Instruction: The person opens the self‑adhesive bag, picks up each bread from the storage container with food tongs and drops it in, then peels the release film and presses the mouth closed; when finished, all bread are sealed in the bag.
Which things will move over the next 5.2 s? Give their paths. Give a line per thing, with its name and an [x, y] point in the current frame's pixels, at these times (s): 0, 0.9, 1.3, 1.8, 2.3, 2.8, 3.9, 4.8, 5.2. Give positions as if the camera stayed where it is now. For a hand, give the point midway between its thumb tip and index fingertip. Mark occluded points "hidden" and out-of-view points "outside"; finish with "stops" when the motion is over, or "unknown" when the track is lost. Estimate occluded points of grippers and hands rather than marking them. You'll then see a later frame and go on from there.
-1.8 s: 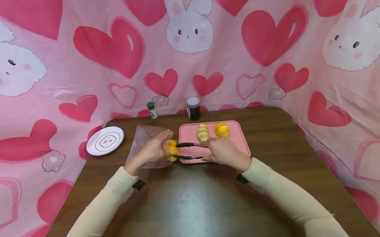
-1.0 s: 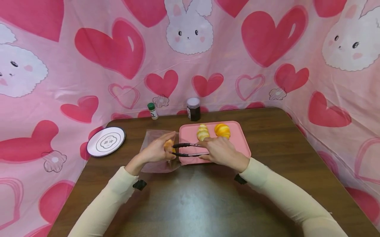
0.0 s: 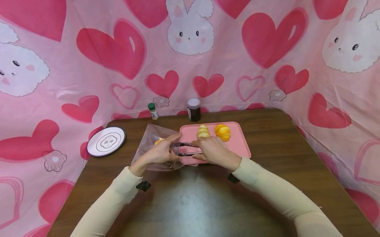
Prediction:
black-tipped metal food tongs: [185, 149] [183, 151] [183, 151] [186, 151] [193, 146] [201, 143] [222, 142] [226, 145] [226, 145]
golden-orange croissant: [160, 145] [155, 147] [156, 148] [160, 158] [155, 157] stops
left hand: [182, 147] [184, 147] [183, 147] [177, 145] [173, 141] stops
right hand: [191, 152] [188, 154] [186, 155] [189, 154] [197, 149] [207, 145] [225, 146] [231, 151] [229, 152]

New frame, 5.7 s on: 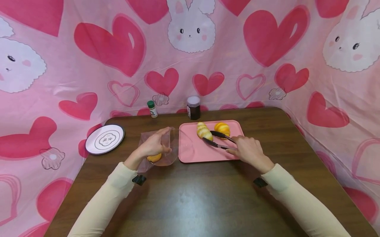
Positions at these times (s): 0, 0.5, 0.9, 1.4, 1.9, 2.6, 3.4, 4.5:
black-tipped metal food tongs: [227, 143] [227, 140] [228, 139] [224, 147] [222, 149] [213, 146] [201, 147] [194, 145]
pale striped long bread roll: [204, 132] [201, 130] [199, 130] [191, 144] [190, 148] [185, 149] [180, 149] [171, 143]
right hand: [230, 147] [234, 142] [236, 142] [234, 148] [231, 149] [220, 147] [209, 148] [199, 147]

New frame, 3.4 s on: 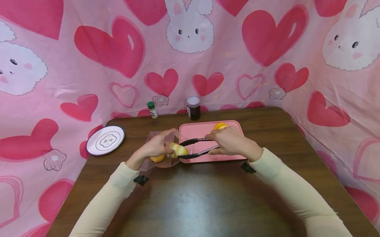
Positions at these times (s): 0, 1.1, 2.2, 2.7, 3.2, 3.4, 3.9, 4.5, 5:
black-tipped metal food tongs: [201, 147] [194, 145] [189, 146] [187, 146] [187, 146] [188, 146] [193, 144] [198, 142] [208, 134]
pale striped long bread roll: [178, 149] [168, 143] [159, 140] [158, 140] [157, 140] [164, 143] stops
right hand: [208, 148] [198, 147] [193, 148] [192, 148] [191, 148] [193, 148] [198, 146] [203, 144] [216, 137]

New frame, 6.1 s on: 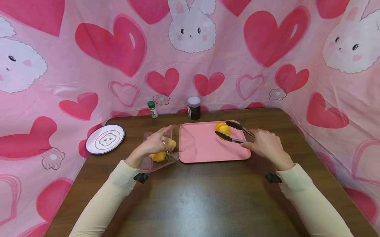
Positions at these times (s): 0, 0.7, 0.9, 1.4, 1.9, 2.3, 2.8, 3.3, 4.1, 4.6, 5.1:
black-tipped metal food tongs: [240, 135] [242, 138] [243, 138] [242, 139] [241, 138] [238, 137] [234, 136] [226, 136] [216, 145] [218, 145] [214, 147]
golden-orange croissant: [223, 130] [223, 130] [224, 130] [224, 131] [222, 129] [217, 129] [207, 127] [195, 128] [183, 143] [188, 144] [186, 147]
right hand: [246, 141] [250, 147] [250, 146] [250, 149] [249, 146] [247, 142] [243, 140] [234, 141] [224, 147] [227, 147] [223, 149]

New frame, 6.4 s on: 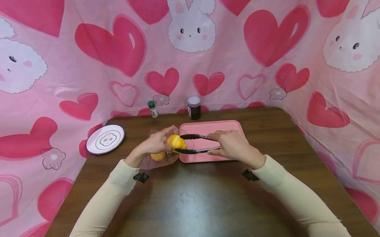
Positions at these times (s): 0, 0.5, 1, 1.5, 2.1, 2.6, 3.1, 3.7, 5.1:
black-tipped metal food tongs: [203, 144] [198, 146] [198, 146] [196, 146] [194, 145] [193, 144] [191, 144] [194, 143] [191, 146]
pale striped long bread roll: [168, 143] [168, 143] [168, 143] [162, 139] [154, 135] [156, 135] [158, 135] hidden hidden
golden-orange croissant: [176, 143] [173, 144] [173, 144] [173, 145] [171, 143] [171, 144] [172, 144] [171, 143] [170, 152]
left hand: [174, 139] [175, 139] [175, 139] [176, 139] [177, 138] [178, 138] [182, 140] [178, 137] [178, 136]
right hand: [208, 147] [203, 148] [203, 148] [200, 148] [198, 147] [197, 146] [196, 146] [198, 146] [196, 148]

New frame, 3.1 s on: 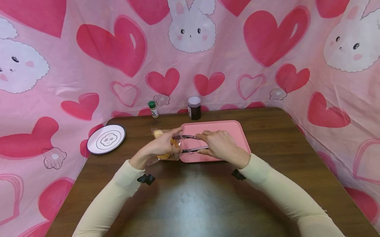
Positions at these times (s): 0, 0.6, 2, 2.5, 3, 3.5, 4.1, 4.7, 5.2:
black-tipped metal food tongs: [191, 144] [194, 143] [191, 146] [195, 145] [202, 140] [216, 133] [244, 125] [263, 128] [266, 131]
golden-orange croissant: [172, 144] [171, 143] [170, 152] stops
left hand: [182, 140] [178, 136] [178, 136] [177, 135] [177, 136] [175, 135] stops
right hand: [196, 145] [198, 146] [196, 148] [200, 146] [207, 142] [222, 135] [251, 129] [268, 130] [272, 135]

